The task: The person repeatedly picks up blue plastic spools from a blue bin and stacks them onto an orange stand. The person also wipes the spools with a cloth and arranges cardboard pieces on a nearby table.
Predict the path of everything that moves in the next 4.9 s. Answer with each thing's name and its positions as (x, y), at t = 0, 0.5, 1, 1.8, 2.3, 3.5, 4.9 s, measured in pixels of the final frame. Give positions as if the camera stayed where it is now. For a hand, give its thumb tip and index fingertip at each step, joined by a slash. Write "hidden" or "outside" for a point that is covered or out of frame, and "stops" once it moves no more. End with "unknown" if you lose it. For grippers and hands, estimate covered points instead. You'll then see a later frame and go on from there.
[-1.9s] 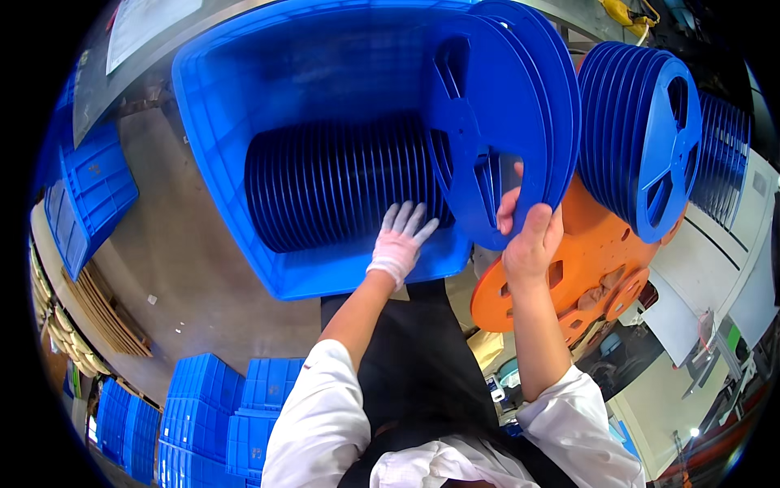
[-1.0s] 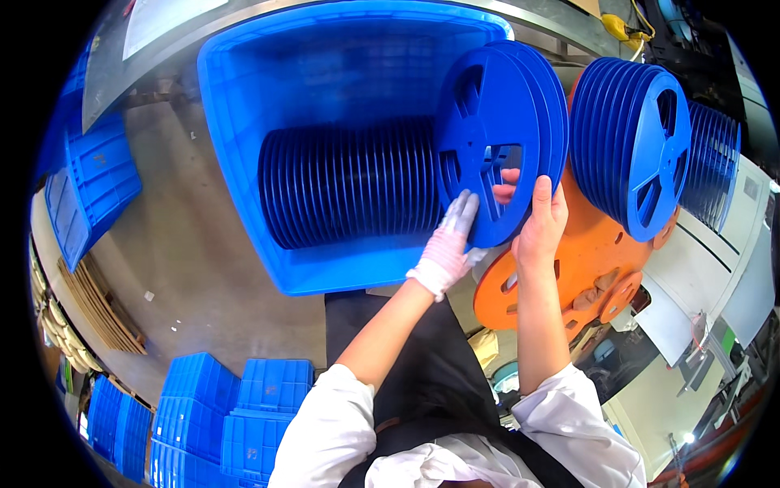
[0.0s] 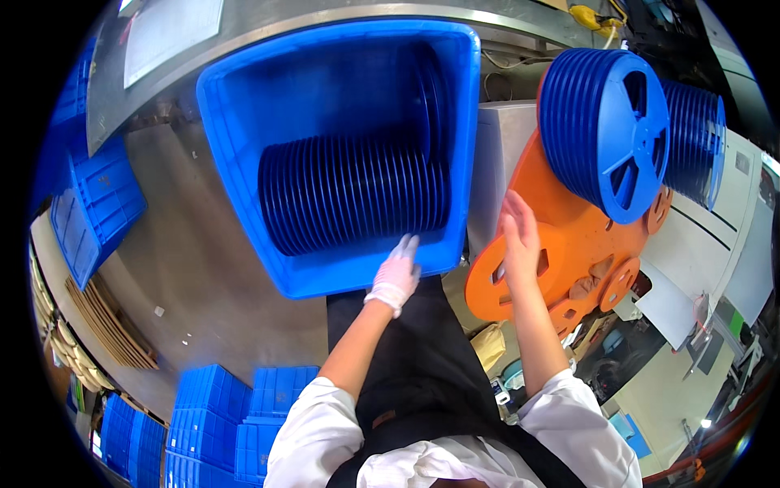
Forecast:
stack of blue spools: (606, 132) (616, 129) (613, 126) (549, 463) outside outside outside
small bunch of blue spools: hidden hidden hidden hidden hidden (178, 428) (213, 428)
left hand: (416, 266)/(413, 238) (349, 310)/(338, 286) (378, 328)/(368, 304) (291, 340)/(279, 310) outside unknown
right hand: (508, 217)/(517, 192) (571, 191)/(599, 171) (536, 170)/(549, 140) (650, 463)/(635, 448) outside outside outside

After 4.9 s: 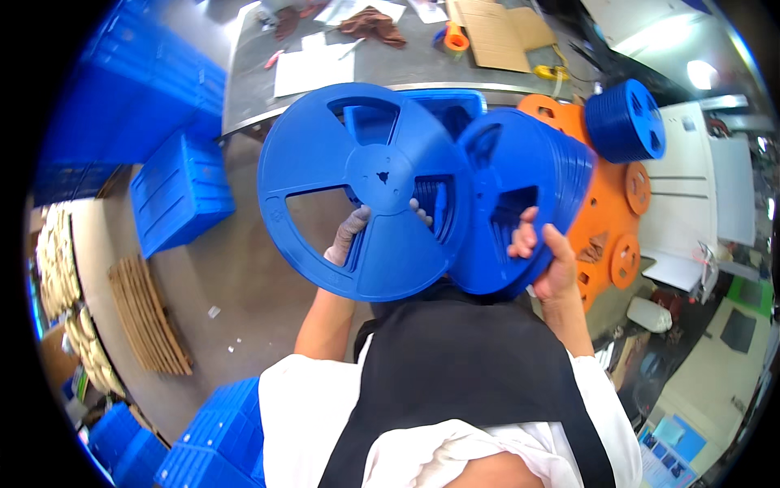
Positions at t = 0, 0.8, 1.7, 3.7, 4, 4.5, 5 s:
stack of blue spools: (518, 203) (540, 175) (504, 199) (568, 207) (560, 211) (542, 198) (523, 205)
small bunch of blue spools: (367, 192) (297, 206) (399, 184) (460, 133) (460, 133) hidden hidden
left hand: (363, 212)/(408, 196) (280, 251)/(313, 204) (434, 218)/(448, 195) (404, 195)/(419, 191) (380, 208)/(384, 208) (404, 181)/(400, 158) (435, 207)/(445, 178)
right hand: (549, 226)/(528, 215) (633, 260)/(616, 253) (486, 236)/(473, 222) (597, 233)/(578, 232) (613, 240)/(589, 242) (634, 256)/(608, 258) (549, 226)/(527, 210)

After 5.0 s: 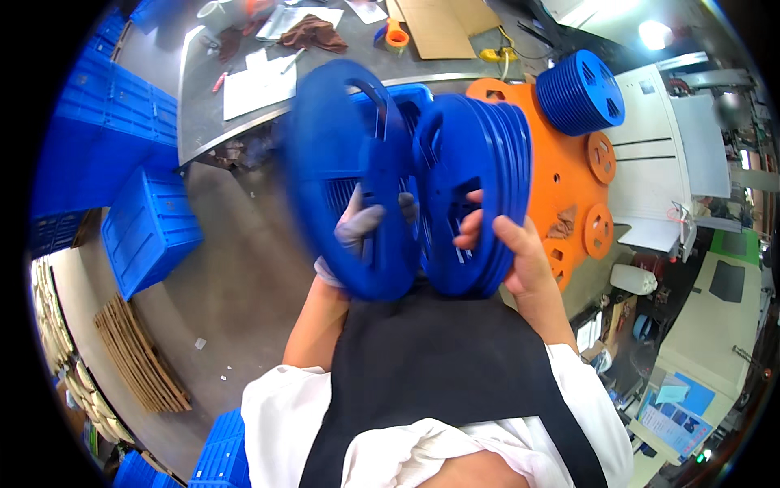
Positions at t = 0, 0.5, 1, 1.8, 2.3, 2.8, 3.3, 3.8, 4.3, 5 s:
stack of blue spools: (473, 195) (495, 187) (508, 163) (462, 172) (515, 193) (526, 161) (471, 148) (502, 169) (530, 206) (534, 168)
small bunch of blue spools: (353, 181) (276, 216) (271, 197) (383, 183) (291, 219) (312, 199) (373, 175) (317, 183) (382, 141) (437, 109)
left hand: (381, 210)/(392, 178) (293, 215)/(350, 194) (256, 243)/(296, 197) (422, 197)/(430, 178) (304, 224)/(356, 195) (264, 243)/(300, 200) (381, 187)/(402, 175) (327, 209)/(373, 178) (348, 178)/(400, 167) (392, 162)/(416, 166)
right hand: (502, 214)/(479, 200) (593, 207)/(553, 197) (626, 230)/(599, 221) (472, 214)/(452, 191) (572, 190)/(548, 179) (625, 241)/(605, 205) (488, 205)/(454, 166) (546, 179)/(521, 173) (576, 192)/(552, 191) (571, 179)/(548, 179)

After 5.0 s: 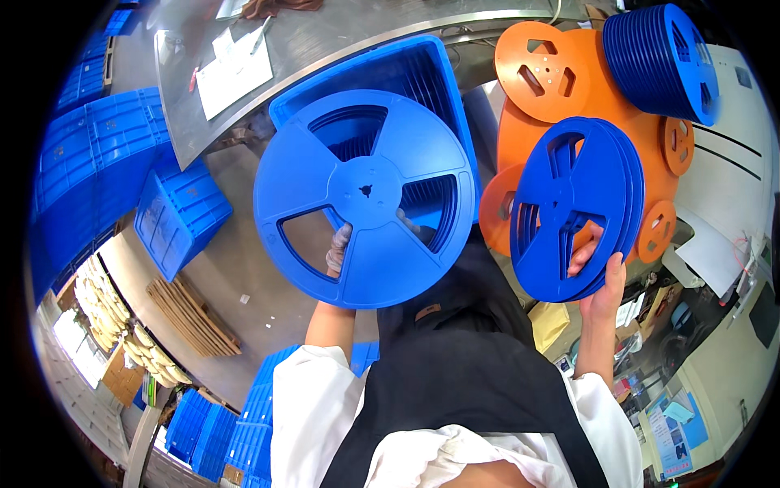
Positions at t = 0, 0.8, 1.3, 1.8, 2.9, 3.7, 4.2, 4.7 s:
stack of blue spools: (576, 209) (568, 200) (556, 203) (509, 228) (474, 341) (498, 267) hidden hidden
small bunch of blue spools: (364, 199) (400, 116) (399, 111) (399, 111) hidden hidden hidden hidden
small bunch of blue spools: hidden hidden hidden hidden (240, 362) (192, 419) (263, 285) (276, 288)
left hand: (349, 224)/(395, 205) (399, 129)/(394, 121) (359, 164)/(380, 150) (316, 223)/(329, 210) (244, 347)/(289, 336) (206, 346)/(219, 318) (281, 317)/(318, 268) (258, 323)/(309, 303)
right hand: (624, 252)/(595, 226) (606, 248)/(580, 229) (604, 259)/(578, 235) (617, 304)/(588, 271) (544, 397)/(510, 355) (637, 383)/(607, 384) (257, 431)/(249, 395) (555, 377)/(538, 336)

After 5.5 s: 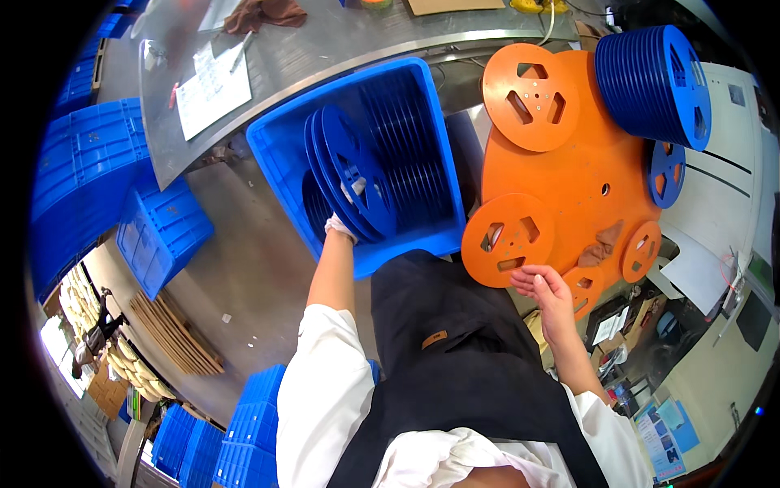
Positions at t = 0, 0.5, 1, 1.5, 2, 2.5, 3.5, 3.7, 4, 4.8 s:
small bunch of blue spools: (350, 173) (379, 153) (453, 97) hidden hidden hidden hidden hidden hidden hidden
tall stack of blue spools: (653, 87) (653, 87) (653, 87) (667, 87) (658, 99) (585, 209) (441, 314) (487, 308) (518, 305) (490, 295)
small bunch of blue spools: hidden hidden hidden hidden hidden hidden hidden (304, 317) (277, 317) (217, 333)
left hand: (361, 182)/(357, 174) (368, 197)/(374, 179) (341, 263)/(352, 260) (370, 310)/(371, 311) (369, 303)/(370, 298) (352, 290)/(353, 281) (350, 387)/(356, 382) (303, 382)/(301, 371) (265, 385)/(263, 365) (305, 368)/(284, 369)
right hand: (536, 276)/(523, 270) (534, 271)/(522, 267) (663, 156)/(665, 145) (619, 46)/(618, 54) (616, 124)/(619, 113) (671, 261)/(647, 230) (562, 386)/(519, 350) (560, 382)/(530, 346) (593, 398)/(574, 371) (625, 434)/(602, 415)

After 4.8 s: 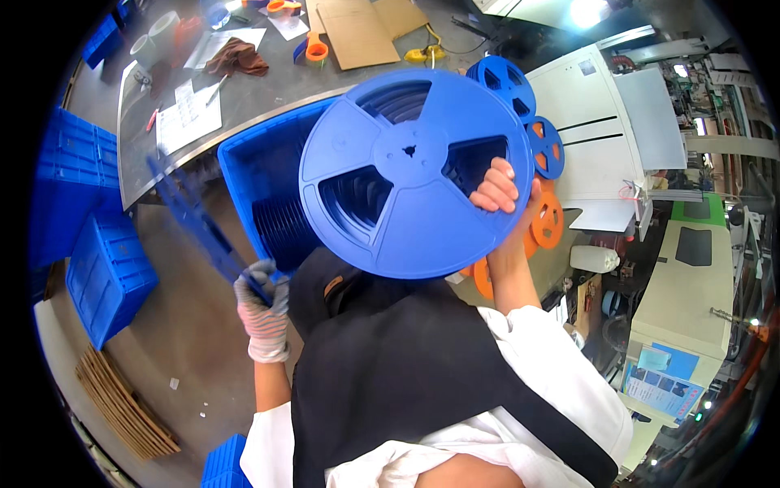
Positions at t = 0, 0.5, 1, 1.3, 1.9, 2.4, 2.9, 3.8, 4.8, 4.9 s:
tall stack of blue spools: (417, 173) (427, 193) (429, 192) (438, 205) (459, 197) (489, 195) (488, 185) (484, 186) (414, 204) (410, 206)
small bunch of blue spools: (210, 232) (325, 186) (319, 199) (276, 220) (281, 205) (302, 162) (307, 170) (307, 184) hidden hidden
left hand: (283, 277)/(265, 274) (348, 274)/(342, 257) (292, 242)/(300, 235) (213, 274)/(225, 262) (262, 204)/(264, 206) (300, 171)/(300, 167) (304, 180)/(305, 175) (300, 200)/(293, 193) (337, 270)/(348, 249) (332, 270)/(341, 250)
right hand: (544, 184)/(517, 180) (537, 180)/(509, 181) (469, 158)/(443, 156) (486, 177)/(466, 174) (500, 193)/(481, 187) (523, 205)/(508, 199) (521, 201)/(505, 197) (517, 206)/(499, 202) (522, 196)/(490, 186) (513, 190)/(480, 181)

